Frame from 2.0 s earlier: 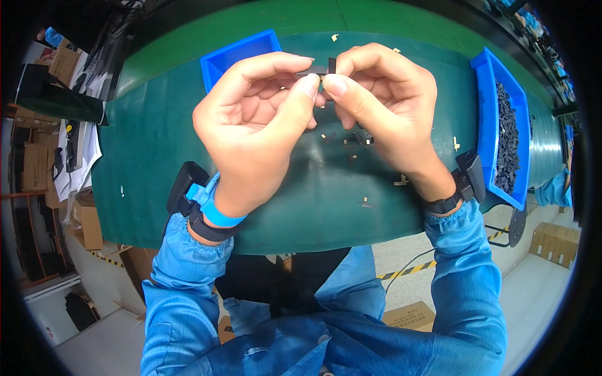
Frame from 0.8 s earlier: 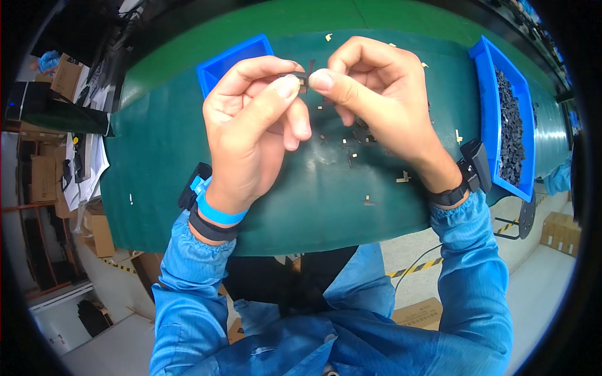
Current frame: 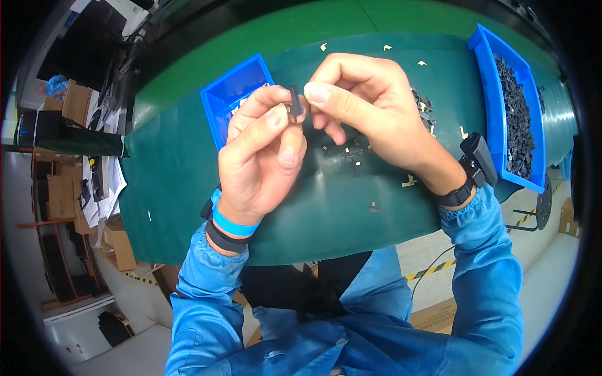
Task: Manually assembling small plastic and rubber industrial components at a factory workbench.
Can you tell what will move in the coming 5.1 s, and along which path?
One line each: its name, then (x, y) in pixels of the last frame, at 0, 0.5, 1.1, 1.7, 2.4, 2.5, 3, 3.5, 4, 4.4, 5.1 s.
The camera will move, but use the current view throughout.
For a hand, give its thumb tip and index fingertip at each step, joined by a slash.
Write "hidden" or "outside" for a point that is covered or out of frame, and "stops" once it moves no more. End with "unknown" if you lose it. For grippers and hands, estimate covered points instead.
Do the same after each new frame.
black plastic housing: (294, 104) (297, 107) (311, 122) (308, 130) (340, 98) (347, 92) (306, 72) hidden hidden hidden hidden
small cream insert: (289, 109) (296, 110) (308, 127) hidden hidden hidden hidden hidden hidden hidden hidden
small cream insert: (463, 133) (463, 133) (463, 133) (463, 133) (463, 133) (463, 133) (463, 133) (463, 133) (463, 133) (463, 133) (428, 131)
left hand: (268, 112)/(285, 88) (275, 111)/(283, 89) (300, 132)/(291, 96) (317, 155)/(298, 100) (315, 146)/(303, 97) (315, 147)/(307, 103) (245, 115)/(282, 105) (279, 125)/(294, 127) (299, 123)/(296, 124) (309, 128)/(311, 128) (331, 147)/(333, 145)
right hand: (308, 97)/(309, 105) (307, 117)/(301, 94) (310, 133)/(293, 119) (311, 138)/(306, 150) (339, 101)/(303, 129) (363, 82)/(312, 121) (316, 78)/(305, 87) (533, 101)/(529, 99) (408, 74)/(406, 62) (395, 50)/(403, 54) (432, 140)/(441, 134)

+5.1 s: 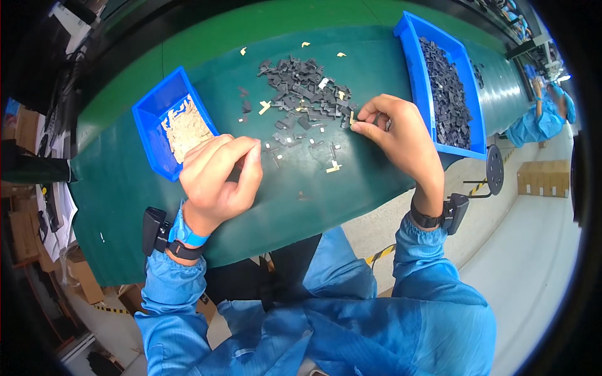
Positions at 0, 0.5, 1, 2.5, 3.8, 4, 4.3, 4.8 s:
small cream insert: (352, 118) (352, 119) (246, 106) hidden hidden hidden hidden hidden
left hand: (252, 145)/(252, 143) (260, 149)/(261, 148) (242, 117)/(229, 99) (230, 100)/(226, 91) (223, 101)/(224, 96) (222, 102)/(220, 93) (223, 103)/(221, 93) (218, 101)/(218, 95)
right hand: (357, 126)/(366, 119) (357, 129)/(360, 123) (251, 103)/(259, 99) (238, 86)/(243, 83) (240, 96)/(242, 85) (240, 96)/(238, 85) (238, 100)/(241, 90) (234, 97)/(240, 90)

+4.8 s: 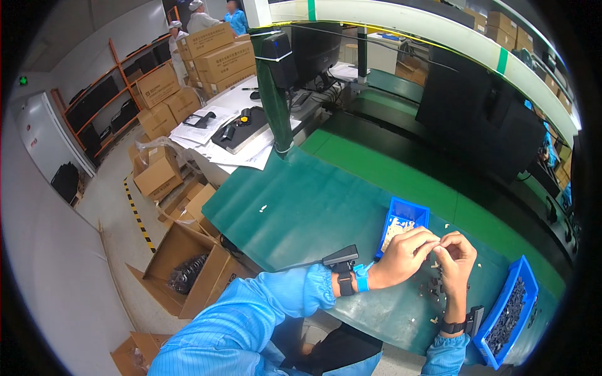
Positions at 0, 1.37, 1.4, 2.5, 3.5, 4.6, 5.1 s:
black plastic housing: hidden (431, 227) (431, 229) (437, 244) (439, 248) hidden hidden
left hand: (433, 243)/(436, 240) (425, 226)/(426, 225) (425, 228)/(426, 226) (436, 249)/(433, 243) (436, 252)/(434, 247) (436, 250)/(432, 246) (418, 224)/(418, 222)
right hand: (436, 247)/(442, 247) (432, 239)/(440, 235) (433, 238)/(440, 235) (437, 244)/(437, 241) (437, 246)/(435, 244) (439, 246)/(437, 243) (435, 254)/(441, 238)

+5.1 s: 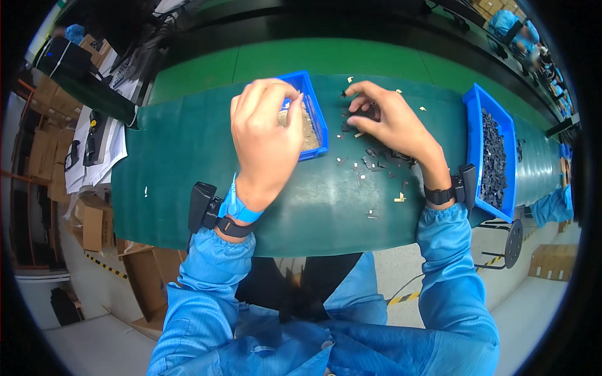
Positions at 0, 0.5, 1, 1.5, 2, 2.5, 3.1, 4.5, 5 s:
left hand: (295, 97)/(290, 96) (284, 113)/(290, 104) (308, 110)/(309, 102) (333, 106)/(323, 89) (338, 108)/(338, 96) (337, 107)/(341, 98) (338, 108)/(338, 99) (323, 109)/(325, 96) (325, 110)/(325, 97)
right hand: (353, 120)/(350, 97) (353, 127)/(342, 102) (355, 126)/(345, 99) (360, 102)/(367, 66) (353, 111)/(367, 80) (351, 109)/(366, 80) (351, 114)/(358, 89) (338, 109)/(341, 107) (337, 110)/(340, 108)

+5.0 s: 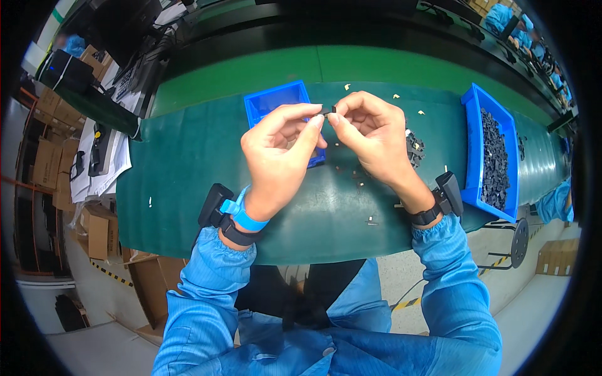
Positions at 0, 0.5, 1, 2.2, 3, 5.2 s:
left hand: (319, 121)/(319, 107) (320, 125)/(319, 111) (310, 117)/(312, 104) (307, 124)/(316, 112) (308, 128)/(312, 118) (303, 124)/(310, 122)
right hand: (332, 120)/(335, 118) (334, 123)/(334, 120) (338, 109)/(336, 109) (339, 126)/(335, 111) (334, 128)/(337, 105) (339, 126)/(335, 114)

